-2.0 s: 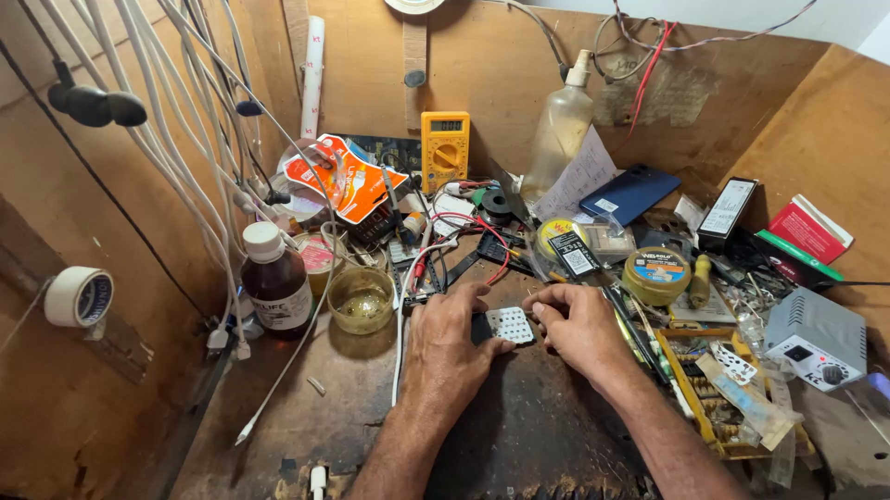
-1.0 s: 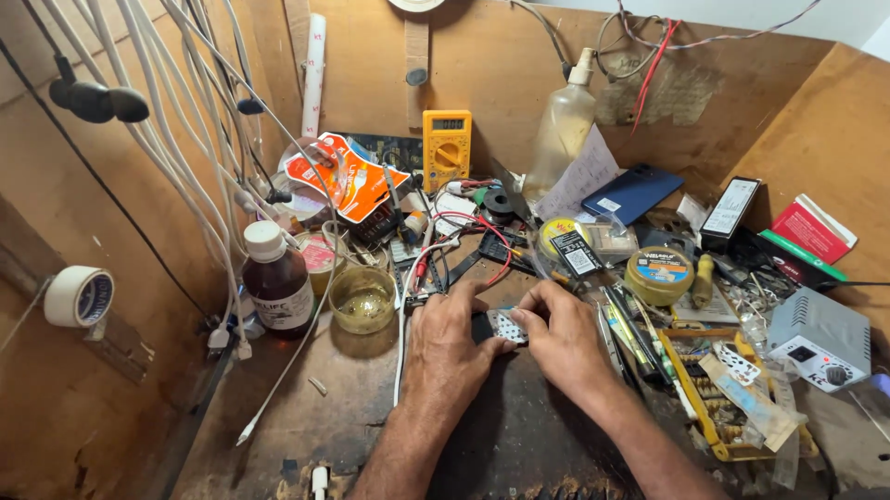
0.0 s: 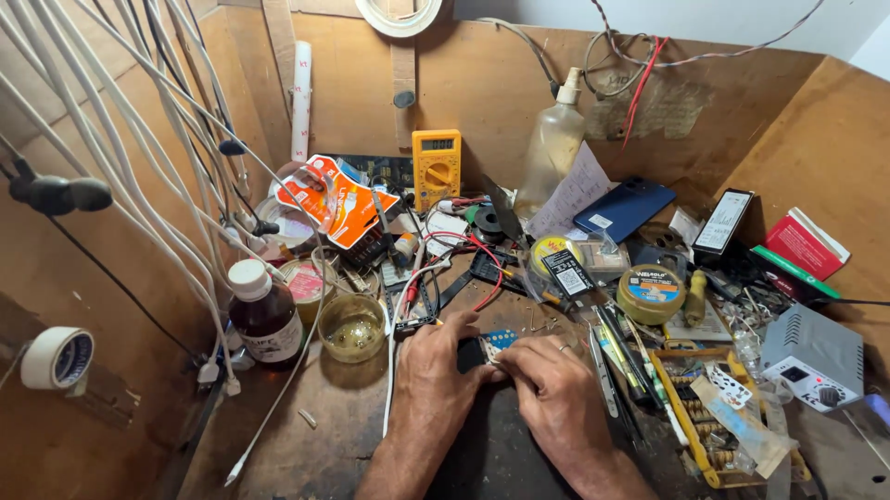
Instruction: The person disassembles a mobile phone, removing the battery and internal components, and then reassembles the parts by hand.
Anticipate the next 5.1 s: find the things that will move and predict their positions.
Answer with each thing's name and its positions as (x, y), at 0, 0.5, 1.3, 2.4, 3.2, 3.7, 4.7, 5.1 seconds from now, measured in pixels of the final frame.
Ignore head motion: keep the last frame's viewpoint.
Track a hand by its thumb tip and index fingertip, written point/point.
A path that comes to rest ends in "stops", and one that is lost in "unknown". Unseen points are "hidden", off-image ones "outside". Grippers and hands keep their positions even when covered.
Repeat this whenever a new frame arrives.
left hand: (498, 375)/(474, 316) (483, 375)/(486, 331) (478, 375)/(490, 356) (479, 377)/(489, 357) (480, 377)/(488, 358) (477, 377)/(489, 360) (482, 363)/(491, 348) (483, 362)/(491, 347)
right hand: (506, 368)/(505, 358) (510, 370)/(501, 354) (502, 336)/(505, 327) (499, 336)/(503, 332) (500, 339)/(504, 335) (496, 340)/(502, 335) (495, 326)/(500, 318) (501, 326)/(505, 318)

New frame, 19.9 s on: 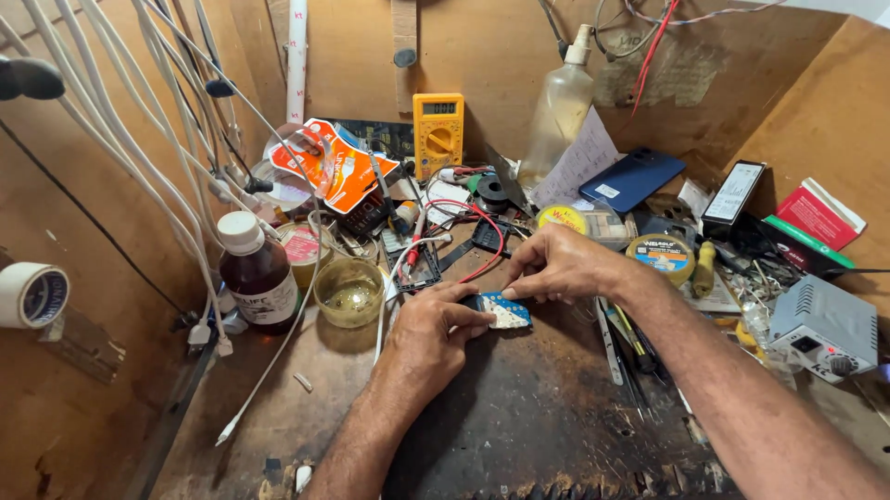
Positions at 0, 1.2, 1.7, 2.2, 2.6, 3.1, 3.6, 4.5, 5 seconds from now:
phone circuit board with screen and white keypad sheet: (494, 311) (485, 311) (489, 313) (489, 305) (498, 301) (532, 271) (511, 260) (488, 262) (485, 278)
left hand: (482, 330)/(491, 315) (478, 332)/(464, 252) (475, 335)/(470, 254) (477, 331)/(471, 248) (494, 329)/(480, 252) (475, 296)/(472, 263) (496, 269)/(464, 249) (496, 272)/(480, 244) (482, 267)/(492, 256)
right hand: (507, 296)/(510, 291) (500, 295)/(516, 276) (500, 297)/(516, 296) (519, 281)/(524, 286) (535, 283)/(532, 281) (581, 266)/(575, 263) (555, 279)/(549, 270) (505, 309)/(513, 298) (558, 268)/(582, 238)

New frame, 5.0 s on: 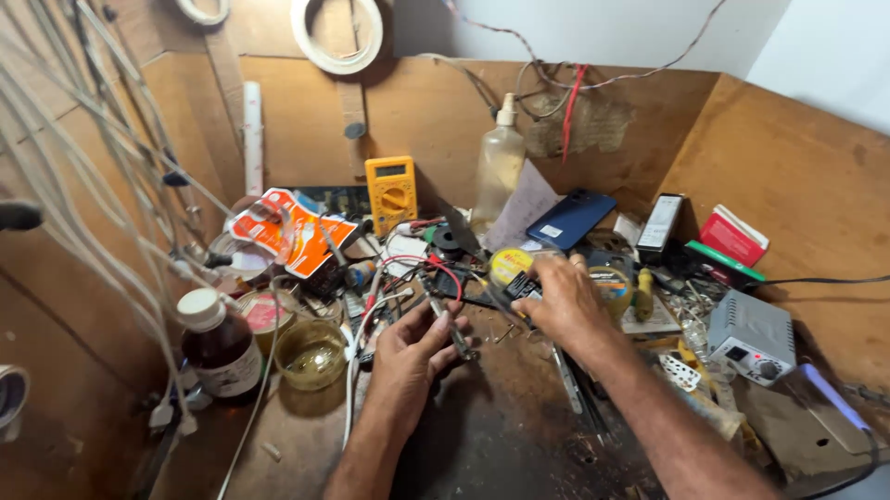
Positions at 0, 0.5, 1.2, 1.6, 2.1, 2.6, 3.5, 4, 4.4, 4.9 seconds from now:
black phone battery with white label: (526, 287) (572, 242) (502, 296) (524, 296) (516, 298) (512, 280) (462, 317) stops
left hand: (444, 315)/(453, 303) (438, 314)/(459, 296) (435, 311)/(456, 289) (429, 307)/(453, 290) (428, 308)/(448, 285) (427, 306)/(448, 285) (433, 307)/(455, 286) stops
right hand: (516, 306)/(534, 276) (547, 255)/(554, 245) (518, 295)/(506, 277) (537, 277)/(523, 273) (521, 298)/(512, 268) (508, 286)/(496, 280) (469, 300)/(462, 284) (469, 298)/(465, 284) (469, 298)/(466, 287) (460, 338)/(461, 299)

